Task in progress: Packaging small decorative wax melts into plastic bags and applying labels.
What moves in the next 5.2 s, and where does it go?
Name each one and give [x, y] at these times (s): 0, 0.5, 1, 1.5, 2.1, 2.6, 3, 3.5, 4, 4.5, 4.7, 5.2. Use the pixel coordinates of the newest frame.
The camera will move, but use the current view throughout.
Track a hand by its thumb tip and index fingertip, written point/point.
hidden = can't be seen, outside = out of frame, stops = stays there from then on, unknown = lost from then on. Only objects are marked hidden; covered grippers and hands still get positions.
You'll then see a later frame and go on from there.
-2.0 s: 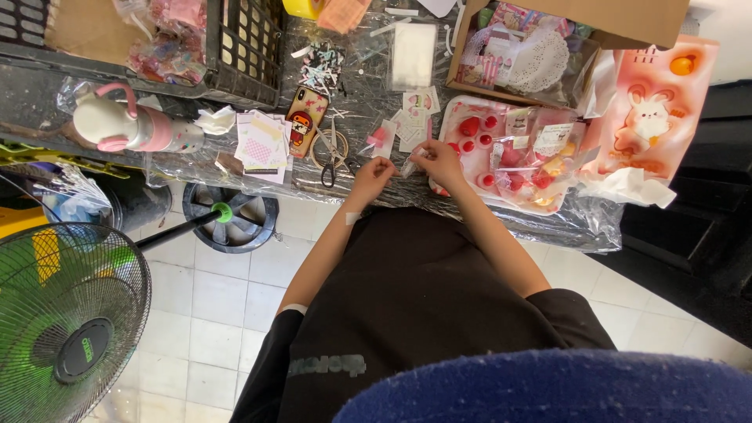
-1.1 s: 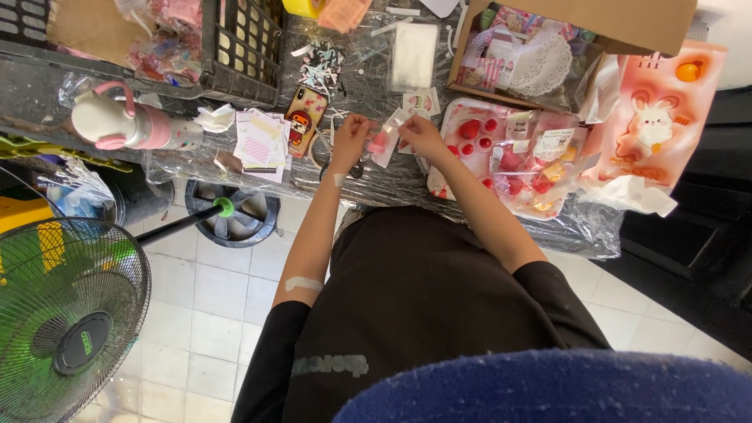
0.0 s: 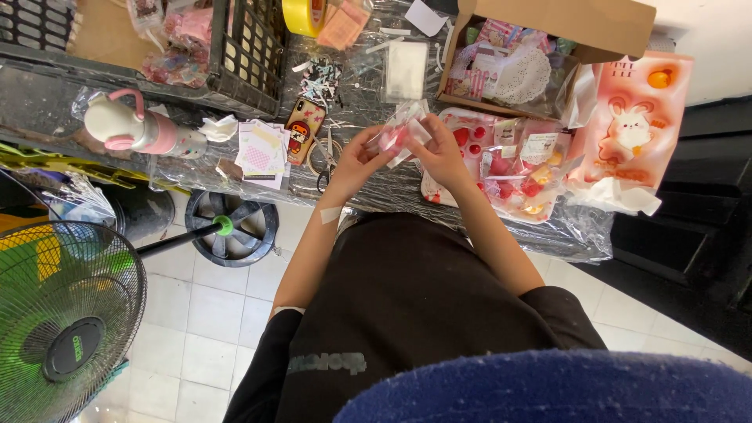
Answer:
pink strawberry-shaped wax melt: [394, 137] [395, 148] [405, 153] [438, 142] [434, 145] [388, 161] [383, 149] [391, 130] [396, 128] [394, 127] [405, 128] [402, 123]
small clear plastic bag with white backing: [399, 136] [403, 152] [405, 160] [397, 160] [387, 135] [387, 135] [387, 135] [387, 135] [387, 135] [387, 135] [410, 119] [424, 116]
thin pink craft tweezers: hidden hidden hidden hidden hidden hidden hidden [426, 147] [423, 137] [452, 136] [453, 131] [467, 133]
left hand: [390, 153]/[389, 127] [396, 164]/[393, 138] [390, 159]/[396, 143] [378, 151]/[384, 147] [373, 162]/[366, 137] [379, 150]/[395, 158] [373, 140]/[382, 144] [380, 125]/[388, 123] [386, 123]/[394, 123] [384, 122]/[393, 121] [396, 123]/[405, 122] [394, 115]/[403, 118]
right hand: [406, 140]/[407, 122] [431, 149]/[421, 129] [415, 163]/[408, 143] [443, 149]/[441, 136] [436, 146]/[437, 139] [393, 163]/[392, 152] [431, 131]/[429, 124] [438, 132]/[437, 137] [425, 127]/[422, 124] [470, 120]/[458, 123] [467, 120]/[454, 122] [485, 124]/[469, 121]

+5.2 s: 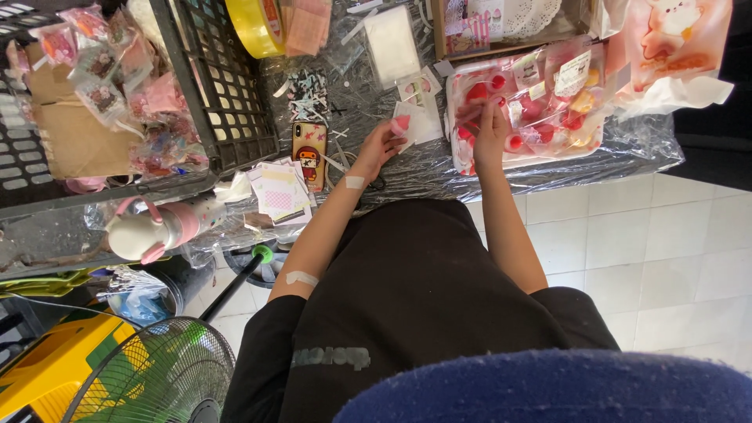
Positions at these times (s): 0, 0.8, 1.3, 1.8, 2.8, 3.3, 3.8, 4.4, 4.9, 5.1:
pink strawberry-shaped wax melt: [399, 125] [423, 135] [420, 136] [403, 131] [386, 129] [383, 133] [384, 135] [381, 137] [373, 140] [363, 148]
thin pink craft tweezers: [472, 115] hidden hidden [462, 110] [448, 146] [438, 165] [437, 166] [462, 153] [436, 138] [401, 157]
left hand: [388, 122]/[399, 118] [412, 129]/[421, 128] [409, 130]/[420, 128] [390, 129]/[401, 122] [375, 146]/[385, 108] [376, 152]/[380, 113] [375, 154]/[382, 115] [372, 150]/[382, 115] [383, 158]/[368, 110] [376, 157]/[359, 127]
right hand: [490, 102]/[471, 102] [445, 128]/[464, 114] [441, 132]/[457, 120] [469, 101]/[454, 105] [422, 137]/[428, 125] [403, 143]/[409, 134] [401, 144]/[410, 134] [432, 129]/[430, 128] [408, 131]/[408, 127] [394, 168]/[397, 163]

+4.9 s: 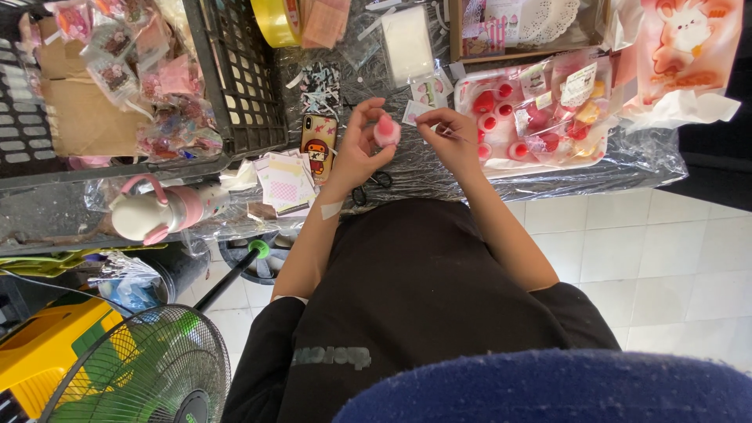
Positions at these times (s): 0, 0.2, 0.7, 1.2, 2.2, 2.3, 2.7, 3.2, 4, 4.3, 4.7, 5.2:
pink strawberry-shaped wax melt: [385, 130] [373, 140] [375, 141] [375, 143] [374, 145] [374, 145] [374, 145] [388, 130] [390, 148] [390, 153] [392, 154] [388, 160]
small clear plastic bag with white backing: [438, 128] [438, 128] [438, 128] [408, 139] [341, 155] [339, 160] [339, 163] [354, 164] [368, 180] [372, 192] [373, 198] [373, 200]
thin pink craft tweezers: [447, 133] [409, 152] [382, 142] stops
left hand: [393, 149]/[382, 101] [385, 150]/[370, 119] [387, 152]/[371, 123] [376, 142]/[380, 135] [338, 155]/[337, 152] [333, 157]/[332, 152] [331, 157]/[328, 156] [352, 158]/[341, 141] [370, 162]/[365, 140] [374, 160]/[372, 154] [370, 164]/[376, 159] [375, 174]/[373, 167]
right hand: [420, 125]/[419, 120] [402, 163]/[405, 158] [432, 132]/[459, 109] [408, 157]/[409, 151] [398, 140]/[397, 136] [391, 151]/[406, 149] [387, 160]/[383, 124] [384, 141]/[381, 125] [393, 153]/[388, 147] [398, 153]/[390, 153] [399, 151]/[392, 155] [394, 159]/[390, 160]

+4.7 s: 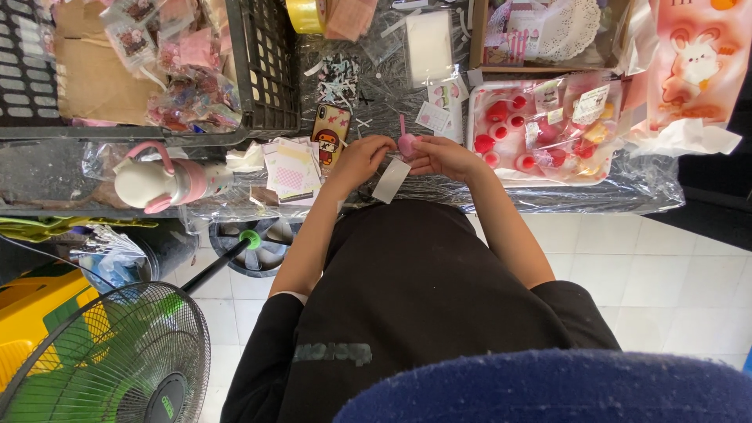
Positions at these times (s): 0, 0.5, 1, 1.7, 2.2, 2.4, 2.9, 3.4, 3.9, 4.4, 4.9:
pink strawberry-shaped wax melt: [408, 145] [403, 150] [401, 160] [393, 169] [384, 151] [390, 144] [389, 149] [392, 146] [395, 149] [404, 143] [391, 142]
small clear plastic bag with white backing: [391, 179] [391, 181] [392, 182] [385, 180] [385, 153] [391, 150] [392, 151] [391, 152] [397, 151] [396, 144] [396, 143]
left hand: [388, 149]/[393, 146] [392, 160]/[390, 153] [395, 160]/[392, 160] [400, 159]/[398, 155] [378, 134]/[380, 117] [367, 152]/[368, 129] [391, 160]/[379, 143] [389, 149]/[392, 136] [389, 148]/[396, 143] [389, 142]/[399, 134] [394, 148]/[398, 134]
right hand: [416, 142]/[406, 146] [410, 149]/[405, 151] [406, 161]/[397, 156] [401, 163]/[402, 167] [405, 151]/[400, 146] [410, 148]/[406, 140] [410, 153]/[404, 146] [412, 149]/[401, 137] [401, 155]/[396, 143] [418, 147]/[411, 137] [413, 148]/[414, 145]

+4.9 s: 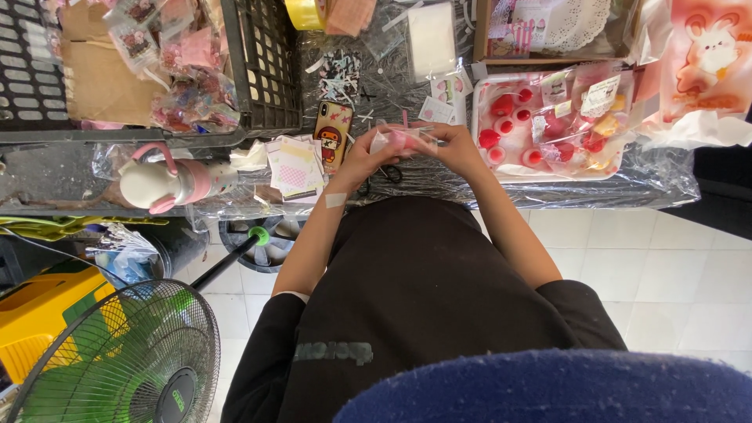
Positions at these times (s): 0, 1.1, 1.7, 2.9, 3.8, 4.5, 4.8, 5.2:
pink strawberry-shaped wax melt: [395, 140] [391, 139] [395, 137] [406, 162] stops
small clear plastic bag with white backing: [399, 141] [405, 144] [409, 143] [413, 160] stops
left hand: [398, 146]/[402, 132] [401, 149]/[400, 133] [397, 148]/[401, 134] [400, 155]/[399, 156] [399, 144]/[402, 137] stops
right hand: [417, 146]/[419, 142] [411, 144]/[408, 137] [413, 139]/[411, 130] [421, 139]/[423, 140] [426, 143]/[428, 138] [427, 147]/[427, 141] [427, 148]/[429, 140] [466, 134]/[471, 111]

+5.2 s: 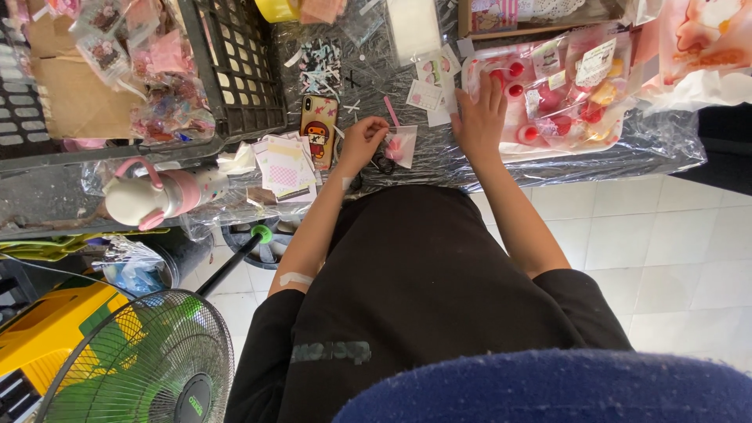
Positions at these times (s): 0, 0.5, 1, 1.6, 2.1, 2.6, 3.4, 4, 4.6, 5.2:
right hand: [455, 115]/[458, 91] [459, 108]/[465, 97] [464, 95]/[473, 92] [394, 135]/[397, 128] [408, 129]/[407, 119] [414, 125]/[422, 116] [415, 127]/[422, 121] [467, 100]/[468, 85] [464, 91]/[470, 92] [449, 102]/[455, 97]

